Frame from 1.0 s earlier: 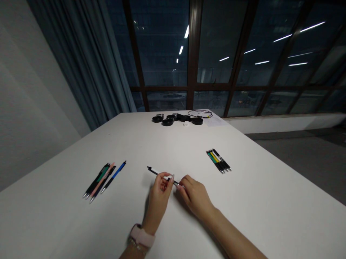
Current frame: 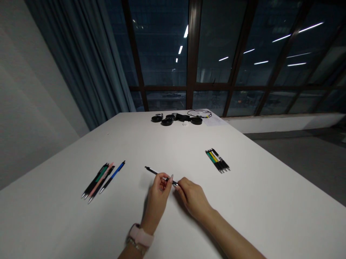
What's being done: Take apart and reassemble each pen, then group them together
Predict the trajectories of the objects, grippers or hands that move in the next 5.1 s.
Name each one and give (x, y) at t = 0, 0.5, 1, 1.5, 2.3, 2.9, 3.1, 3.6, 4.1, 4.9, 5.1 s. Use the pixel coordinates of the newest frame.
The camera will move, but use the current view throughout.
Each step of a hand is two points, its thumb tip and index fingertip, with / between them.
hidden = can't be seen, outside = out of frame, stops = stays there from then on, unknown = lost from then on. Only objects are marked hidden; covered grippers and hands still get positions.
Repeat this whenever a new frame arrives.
white and black pen: (162, 177) (163, 177) (162, 177) (166, 177) (211, 162) stops
blue pen with black grip: (113, 176) (113, 176) (113, 176) (113, 176) (113, 176) (113, 176) (113, 176) (113, 176) (115, 176) (122, 177) (127, 178)
left hand: (171, 178)/(168, 178) (171, 179)/(168, 178) (171, 179)/(169, 176) (173, 180)/(172, 178) (169, 179)/(163, 166) (167, 178)/(166, 174) (167, 178)/(166, 176) (166, 179)/(162, 191) (118, 177)/(117, 175) (119, 181)/(117, 179) (126, 182)/(124, 183)
right hand: (178, 186)/(177, 191) (176, 190)/(177, 185) (176, 189)/(175, 192) (178, 191)/(178, 191) (217, 166)/(219, 170) (217, 170)/(221, 176) (215, 167)/(218, 174) (184, 183)/(189, 194) (183, 186)/(188, 196) (185, 183)/(190, 194) (185, 184)/(190, 194)

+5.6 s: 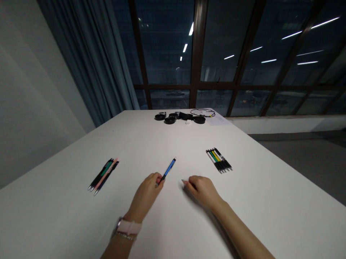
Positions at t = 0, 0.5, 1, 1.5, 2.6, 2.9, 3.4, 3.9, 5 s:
blue pen with black grip: (166, 173) (171, 177) (173, 178) (173, 178) (174, 171) (174, 170) (171, 171) (169, 171) (168, 172)
left hand: (162, 180)/(162, 182) (171, 183)/(165, 190) (156, 176)/(154, 185) (161, 175)/(157, 184) (174, 175)/(171, 185) (178, 175)/(177, 184) (175, 175)/(178, 173) (175, 173)/(174, 181) (175, 173)/(173, 182)
right hand: (186, 181)/(190, 191) (185, 181)/(190, 191) (190, 178)/(193, 188) (195, 176)/(197, 185) (179, 178)/(179, 193) (177, 178)/(176, 194) (178, 178)/(179, 194) (174, 184)/(178, 195) (178, 179)/(176, 188)

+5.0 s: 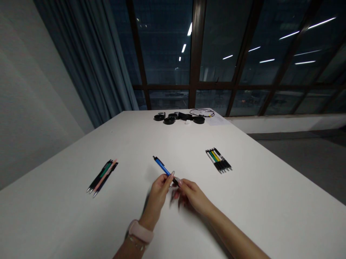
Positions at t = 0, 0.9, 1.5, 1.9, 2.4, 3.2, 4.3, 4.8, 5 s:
blue pen with black grip: (167, 173) (167, 172) (158, 169) (155, 171) (156, 171) (142, 174) (169, 177) (172, 177) (173, 177)
thin ink refill: hidden hidden (174, 180) (174, 179) (173, 182) (176, 176) (183, 173) (184, 174) (180, 175)
left hand: (175, 174)/(172, 183) (175, 174)/(173, 182) (167, 171)/(167, 176) (164, 170)/(165, 174) (163, 170)/(163, 174) (151, 168)/(154, 171) (169, 178)/(165, 189) (172, 179)/(169, 189) (173, 179)/(170, 188)
right hand: (178, 180)/(175, 189) (179, 177)/(174, 193) (177, 180)/(176, 189) (178, 179)/(179, 186) (175, 185)/(178, 188) (184, 175)/(187, 181) (194, 177)/(194, 178) (187, 181)/(187, 182) (183, 184)/(184, 185)

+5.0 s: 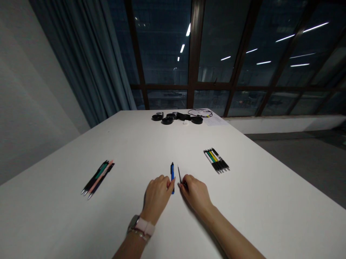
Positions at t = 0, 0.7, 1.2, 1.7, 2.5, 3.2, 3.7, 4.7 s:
left hand: (173, 179)/(169, 188) (170, 181)/(169, 188) (167, 179)/(165, 187) (165, 179)/(163, 188) (166, 179)/(163, 191) (165, 178)/(162, 190) stops
right hand: (183, 185)/(183, 185) (186, 181)/(185, 181) (188, 179)/(188, 180) (189, 176)/(190, 178) (197, 172)/(198, 178) (192, 175)/(194, 174) (193, 174)/(195, 176) (194, 174)/(194, 172)

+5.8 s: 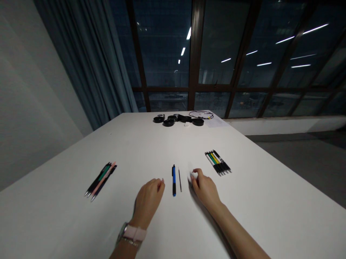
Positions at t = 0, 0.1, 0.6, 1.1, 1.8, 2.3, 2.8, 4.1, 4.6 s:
blue pen with black grip: (174, 180) (174, 180) (174, 180) (174, 180) (168, 179) (168, 181) (161, 170) (150, 170) (164, 178)
thin ink refill: (180, 180) (180, 180) (180, 180) (180, 180) (179, 174) (177, 173) (178, 177) (176, 177) (183, 178)
left hand: (162, 181)/(161, 191) (162, 181)/(161, 191) (162, 182)/(161, 193) (169, 182)/(166, 188) (168, 186)/(168, 190) (169, 183)/(167, 191) (163, 170)/(164, 180) (157, 169)/(158, 176) (169, 173)/(173, 180)
right hand: (194, 177)/(194, 174) (194, 177)/(194, 174) (193, 178)/(195, 182) (189, 178)/(189, 173) (180, 184)/(177, 178) (182, 183)/(176, 175) (184, 184)/(180, 174) (184, 179)/(181, 180) (185, 175)/(186, 174)

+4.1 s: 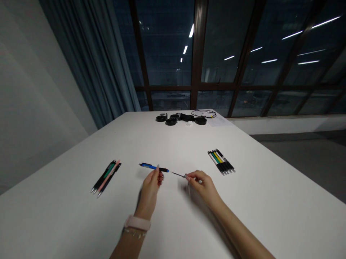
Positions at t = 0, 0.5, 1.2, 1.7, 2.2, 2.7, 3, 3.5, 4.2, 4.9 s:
blue pen with black grip: (154, 168) (168, 176) stops
thin ink refill: (180, 175) (187, 176) (187, 176) (187, 175) (187, 176) (187, 176) hidden hidden hidden hidden
small silver pen tip: hidden hidden hidden hidden hidden hidden hidden (192, 174) (186, 176) (186, 177)
left hand: (161, 167)/(162, 174) (173, 171)/(177, 178) (172, 169)/(175, 182) (170, 167)/(172, 180) (172, 168)/(173, 181) (171, 167)/(173, 180) (170, 169)/(172, 180) (169, 168)/(171, 179) (170, 167)/(172, 180) (170, 167)/(175, 182)
right hand: (188, 177)/(185, 179) (189, 173)/(190, 172) (186, 176)/(187, 175) (193, 169)/(193, 178) (189, 172)/(191, 181) (189, 171)/(189, 183) (190, 177)/(194, 176) (193, 176)/(190, 172) (187, 177)/(184, 175) (185, 177)/(184, 180)

